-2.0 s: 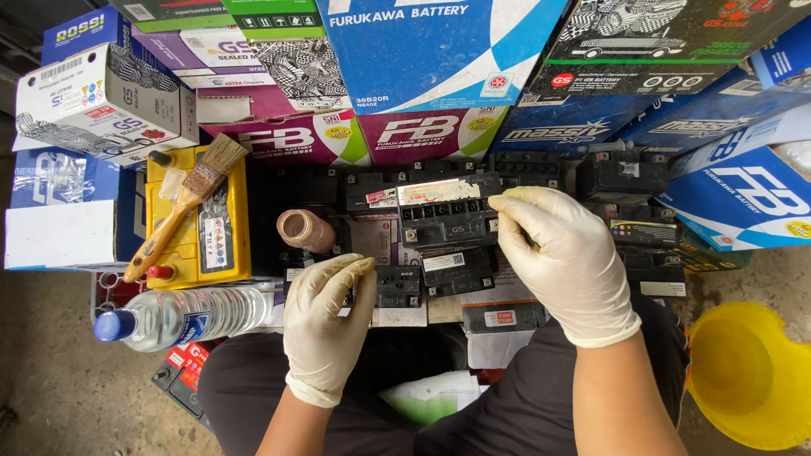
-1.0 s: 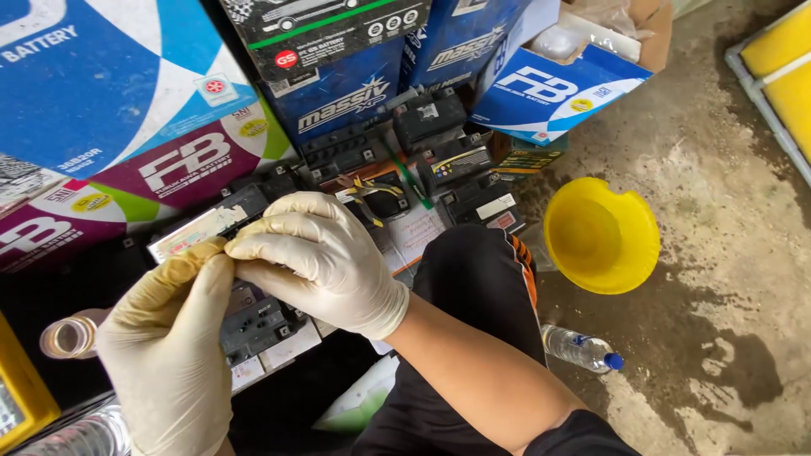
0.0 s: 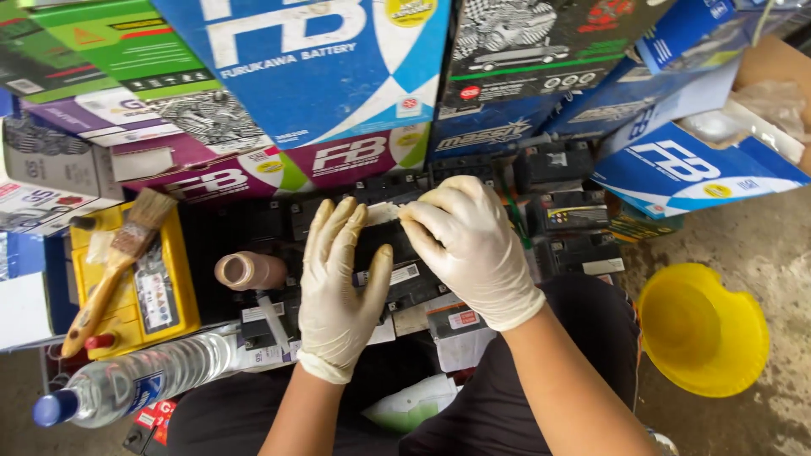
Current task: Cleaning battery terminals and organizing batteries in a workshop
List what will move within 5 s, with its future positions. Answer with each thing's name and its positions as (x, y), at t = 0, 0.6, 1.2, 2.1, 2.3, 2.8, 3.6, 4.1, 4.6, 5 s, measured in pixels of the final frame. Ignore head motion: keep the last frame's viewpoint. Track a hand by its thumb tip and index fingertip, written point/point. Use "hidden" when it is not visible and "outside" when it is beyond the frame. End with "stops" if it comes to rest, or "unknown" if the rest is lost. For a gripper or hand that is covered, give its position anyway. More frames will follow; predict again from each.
left hand: (385, 249)/(365, 212) (393, 253)/(359, 208) (392, 254)/(357, 209) (316, 279)/(297, 245) (336, 314)/(331, 294) (347, 311)/(343, 301) (324, 312)/(319, 306) (382, 237)/(378, 234) (384, 242)/(382, 235) (387, 242)/(384, 235)
right hand: (407, 211)/(404, 210) (403, 212)/(403, 220) (397, 214)/(408, 222) (421, 245)/(400, 234) (427, 299)/(415, 286) (377, 308)/(362, 303) (372, 303)/(373, 304) (375, 302)/(377, 299) (369, 300)/(375, 293) (366, 302)/(372, 295)

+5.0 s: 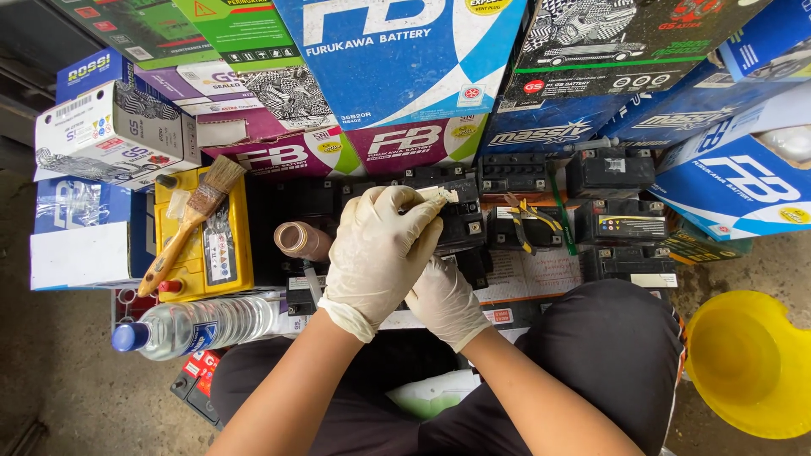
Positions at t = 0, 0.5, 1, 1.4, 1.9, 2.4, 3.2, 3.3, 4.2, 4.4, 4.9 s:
left hand: (437, 221)/(435, 214) (440, 216)/(437, 210) (435, 208)/(429, 208) (439, 215)/(428, 222) (440, 235)/(440, 223) (358, 270)/(360, 245) (390, 291)/(391, 275) (390, 287)/(390, 274) (372, 294)/(377, 287) (394, 331)/(395, 318) (401, 327)/(411, 309)
right hand: (405, 283)/(411, 277) (403, 284)/(411, 281) (402, 283)/(407, 285) (396, 284)/(407, 277) (405, 282)/(412, 281) (456, 247)/(455, 249) (426, 214)/(422, 215) (428, 219)/(422, 216) (434, 278)/(432, 268) (402, 326)/(400, 324) (404, 322)/(408, 320)

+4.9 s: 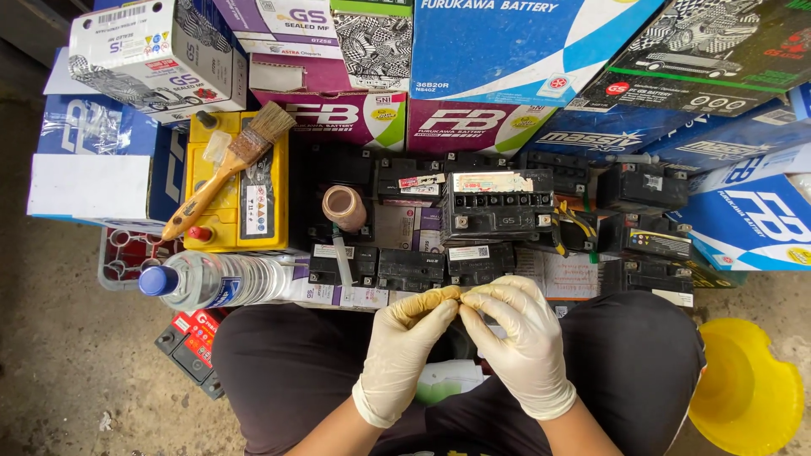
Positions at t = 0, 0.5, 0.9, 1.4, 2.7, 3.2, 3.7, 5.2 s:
left hand: (453, 306)/(460, 290) (428, 286)/(430, 267) (418, 278)/(414, 259) (426, 267)/(421, 267) (439, 221)/(434, 211) (456, 201)/(454, 190) (461, 198)/(467, 189) (458, 196)/(449, 193)
right hand: (464, 301)/(472, 300) (503, 203)/(503, 201) (489, 193)/(489, 188) (491, 191)/(500, 211) (491, 200)/(487, 198) (485, 197)/(484, 188) (494, 186)/(496, 194) (489, 197)/(493, 196)

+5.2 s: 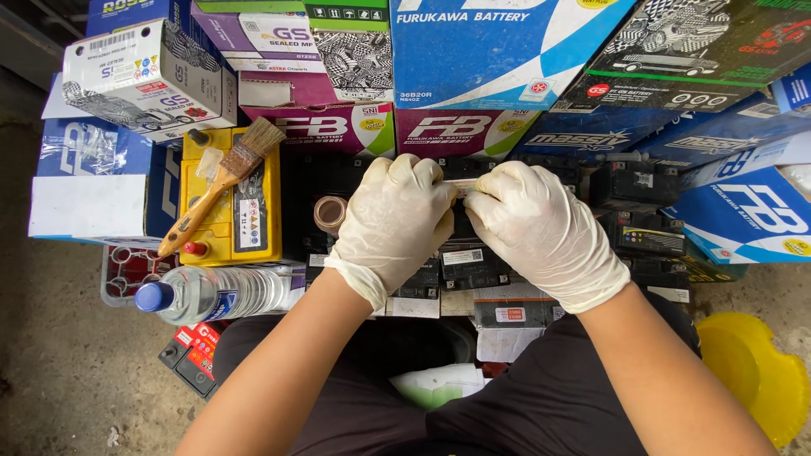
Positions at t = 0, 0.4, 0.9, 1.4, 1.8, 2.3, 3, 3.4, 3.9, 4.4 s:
black battery cover strip with red and white label: (416, 190) (416, 190) (416, 190) (416, 190) (416, 190) (421, 195) (499, 189) (497, 193) (496, 207) (481, 208)
left hand: (446, 206)/(436, 204) (443, 223)/(437, 224) (440, 214)/(442, 180) (443, 199)/(441, 161) (407, 218)/(414, 186) (416, 192)/(411, 188) (474, 198)/(490, 189) (498, 222)/(497, 191) (500, 245)/(489, 207) (368, 286)/(340, 258)
right hand: (475, 207)/(478, 205) (477, 215)/(474, 212) (484, 212)/(477, 205) (660, 187)/(666, 157) (595, 196)/(600, 168) (561, 198)/(563, 171) (587, 205)/(565, 172) (515, 202)/(535, 169) (510, 201)/(529, 155) (543, 203)/(573, 161)

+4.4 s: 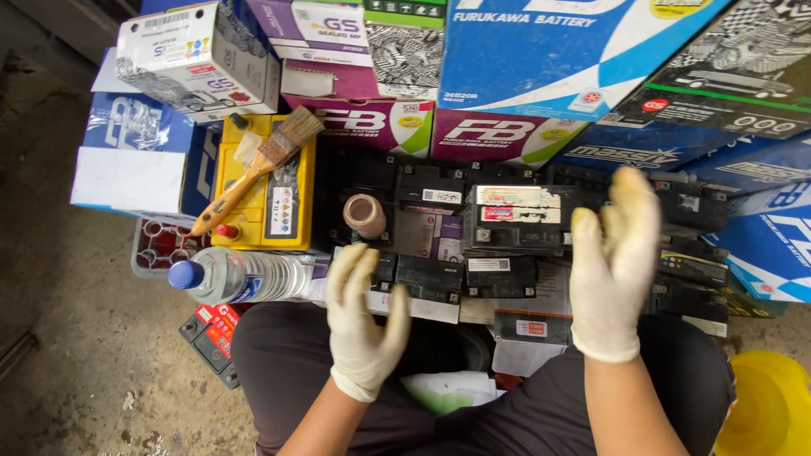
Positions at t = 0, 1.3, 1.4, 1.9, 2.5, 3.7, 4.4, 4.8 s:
small brownish translucent bottle: (364, 215) (363, 238) (366, 246) (285, 390) outside outside outside outside
clear plastic syringe: hidden (353, 249) (349, 262) stops
left hand: (395, 284)/(371, 253) (362, 275)/(349, 249) (361, 278)/(345, 253) (317, 413)/(275, 352) outside outside outside outside
right hand: (588, 217)/(625, 176) (348, 252)/(358, 222) (351, 261)/(360, 232) (276, 410)/(273, 362) outside outside outside outside

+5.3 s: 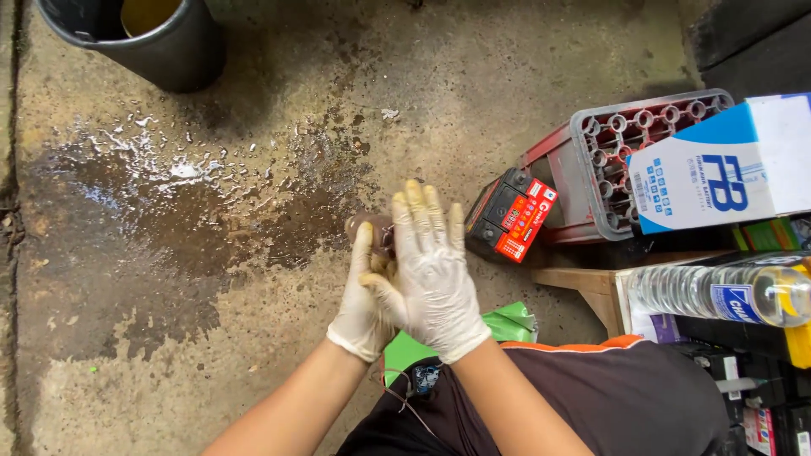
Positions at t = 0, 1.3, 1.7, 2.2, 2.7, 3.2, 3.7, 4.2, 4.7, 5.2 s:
small brownish translucent bottle: (370, 234) (515, 206) (618, 207) (636, 208) (628, 210) (635, 190) (630, 183) (656, 187) stops
left hand: (364, 211)/(406, 215) (559, 238)/(543, 242) (619, 243)/(608, 214) (630, 229)/(629, 191) (617, 229)/(620, 194) (627, 206)/(630, 171) (618, 203)/(622, 165) (646, 214)/(625, 175) (692, 336)/(695, 315) outside
right hand: (354, 282)/(397, 197) (538, 284)/(581, 248) (622, 311)/(663, 288) (604, 308)/(648, 288) (609, 302)/(646, 281) (610, 302)/(646, 278) (611, 301)/(644, 276) (619, 306)/(658, 282) (744, 402)/(780, 381) outside

